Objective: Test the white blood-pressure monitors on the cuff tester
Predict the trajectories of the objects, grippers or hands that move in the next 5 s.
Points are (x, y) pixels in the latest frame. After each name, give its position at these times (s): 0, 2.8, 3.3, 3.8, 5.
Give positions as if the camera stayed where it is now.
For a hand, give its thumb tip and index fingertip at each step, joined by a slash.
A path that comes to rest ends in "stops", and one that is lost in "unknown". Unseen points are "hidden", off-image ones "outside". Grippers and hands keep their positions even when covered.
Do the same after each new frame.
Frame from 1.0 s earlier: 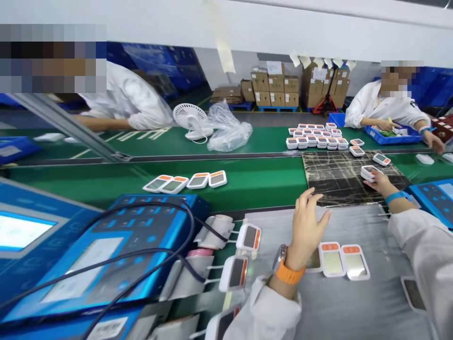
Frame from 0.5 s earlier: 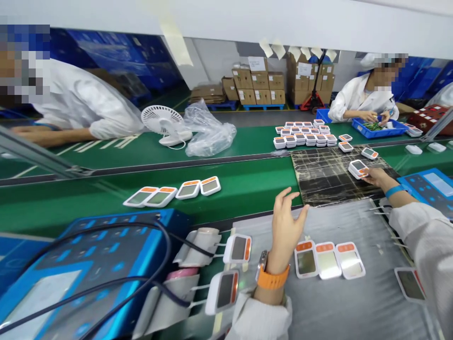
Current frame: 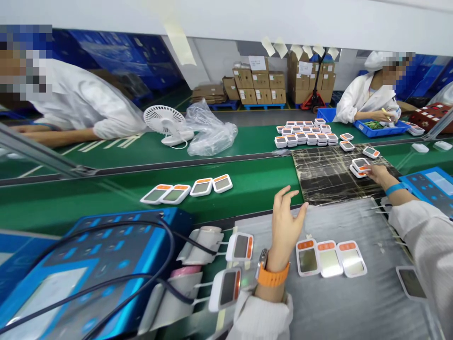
white and orange monitor: (360, 167) (355, 154) stops
white and orange monitor: (176, 194) (241, 184) (281, 191) (308, 234) (308, 234)
white and orange monitor: (222, 183) (339, 217) (344, 226) (386, 220) (377, 212)
left hand: (303, 203)/(298, 193) (256, 185)/(235, 177) (289, 198)/(270, 188) (367, 236)/(353, 203) (367, 228)/(360, 202)
right hand: (362, 168)/(366, 165) (339, 231)/(331, 213) (332, 234)/(328, 218) (354, 230)/(352, 199) (370, 207)/(367, 210)

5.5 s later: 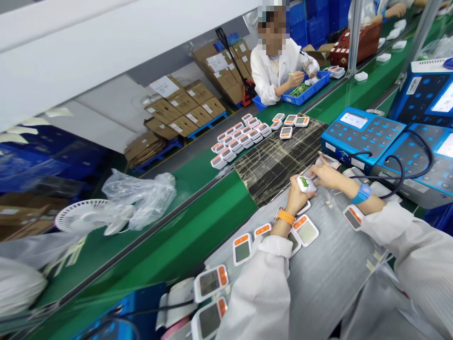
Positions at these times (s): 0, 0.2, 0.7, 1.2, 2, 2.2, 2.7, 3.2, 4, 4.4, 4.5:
white and orange monitor: hidden hidden hidden hidden hidden (289, 213) (295, 200) (292, 207) stops
white and orange monitor: (354, 217) (354, 217) (354, 217) (354, 217) (354, 217) (354, 217) (354, 217) (362, 213) (317, 170) (300, 128) (300, 128)
left hand: (317, 194)/(301, 177) (317, 194)/(300, 177) (317, 194)/(300, 177) (318, 193)/(302, 177) (319, 189)/(305, 170) (319, 188)/(299, 169) (321, 204)/(301, 196) (365, 229)/(356, 202) (312, 221)/(292, 194) (296, 222)/(287, 208) (297, 219)/(287, 210)
right hand: (315, 179)/(309, 178) (318, 180)/(314, 182) (315, 181)/(314, 184) (317, 182)/(313, 184) (314, 173)/(311, 176) (310, 170)/(309, 168) (327, 171)/(330, 173) (369, 216)/(360, 208) (312, 171)/(315, 174) (291, 147)/(289, 143) (293, 157)/(291, 154)

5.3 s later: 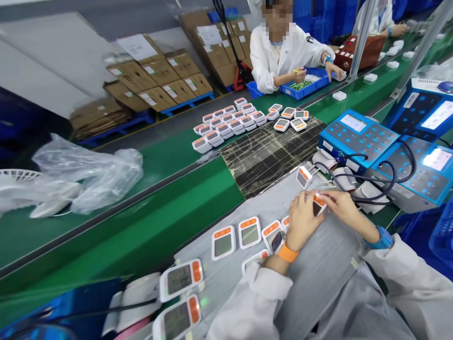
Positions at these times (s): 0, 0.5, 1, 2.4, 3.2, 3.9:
white and orange monitor: (318, 204) (319, 195) (319, 195) (321, 195) (323, 189) (323, 189)
white and orange monitor: (287, 223) (287, 223) (287, 223) (287, 223) (304, 220) (336, 228)
left hand: (319, 212)/(317, 191) (325, 207)/(312, 190) (325, 207)/(314, 190) (328, 204)/(318, 186) (308, 225)/(301, 211) (340, 239)/(341, 210)
right hand: (322, 194)/(317, 195) (329, 190)/(325, 190) (327, 189)/(324, 190) (334, 195)/(327, 197) (327, 208)/(319, 200) (351, 218)/(342, 209)

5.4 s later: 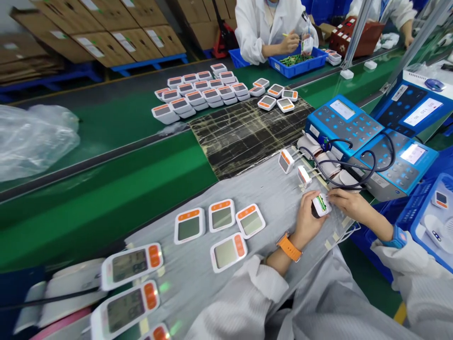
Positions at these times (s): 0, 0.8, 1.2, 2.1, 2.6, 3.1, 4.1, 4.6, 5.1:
white and orange monitor: (132, 264) (132, 264) (132, 264) (132, 264) (132, 264) (132, 264) (116, 325) (235, 161) (232, 156)
white and orange monitor: (125, 310) (125, 310) (125, 310) (125, 310) (125, 310) (125, 310) (115, 339) (239, 168) (237, 164)
left hand: (328, 215)/(320, 194) (331, 212)/(325, 189) (333, 209)/(323, 191) (319, 229)/(312, 216) outside (98, 306)/(111, 277) (112, 325)/(124, 328) (115, 338)/(111, 301) outside
right hand: (334, 201)/(326, 201) (338, 202)/(330, 202) (335, 189)/(329, 187) (324, 195)/(333, 191) unknown

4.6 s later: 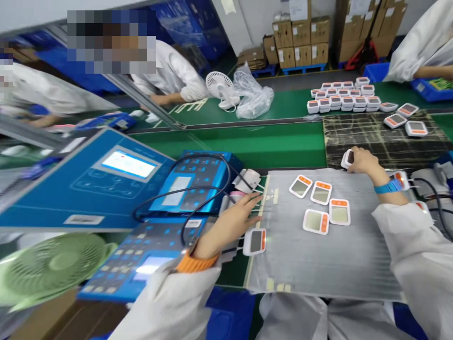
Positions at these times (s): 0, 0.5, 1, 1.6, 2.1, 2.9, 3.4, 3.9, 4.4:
white and orange monitor: (301, 186) (301, 186) (301, 186) (301, 186) (301, 186) (301, 186) (301, 186) (299, 187) (273, 185)
white and orange monitor: (348, 159) (354, 154) (353, 153) (350, 151) (349, 150) (386, 134) (398, 115) hidden hidden
white and orange monitor: (347, 165) (352, 161) (350, 160) (348, 159) (347, 159) (383, 142) (396, 122) hidden hidden
left hand: (260, 216)/(264, 197) (259, 236)/(260, 222) (303, 219)/(310, 214) (323, 215)/(328, 212) (305, 220)/(307, 216) (281, 227)/(287, 226) (284, 231)/(291, 230) (243, 190)/(253, 186) (265, 182)/(265, 183)
right hand: (348, 171)/(352, 153) (354, 163)/(359, 156) (352, 162)/(363, 152) (346, 165)/(350, 157) (333, 164)/(355, 145) (374, 144)/(377, 147) (350, 149)/(359, 144) (295, 196)/(302, 184) (276, 177)/(271, 182)

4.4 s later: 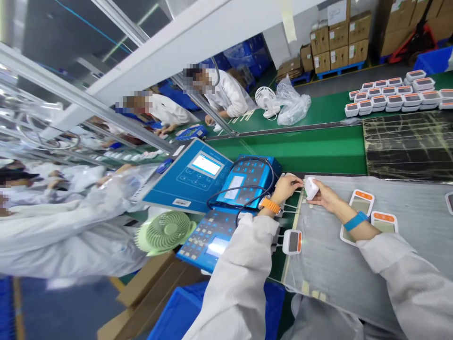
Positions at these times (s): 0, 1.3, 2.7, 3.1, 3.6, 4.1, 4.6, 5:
white and orange monitor: (361, 203) (361, 203) (361, 202) (312, 207) (306, 208) stops
left hand: (302, 184)/(302, 185) (303, 190)/(303, 190) (286, 208)/(291, 205) (293, 207)/(295, 205) (297, 204)/(297, 204) (299, 203)/(298, 205) (293, 204)/(297, 204) (298, 210)/(299, 211)
right hand: (313, 180)/(307, 184) (310, 182)/(306, 186) (356, 209)/(359, 195) (308, 204)/(310, 201) (307, 199)/(300, 203) stops

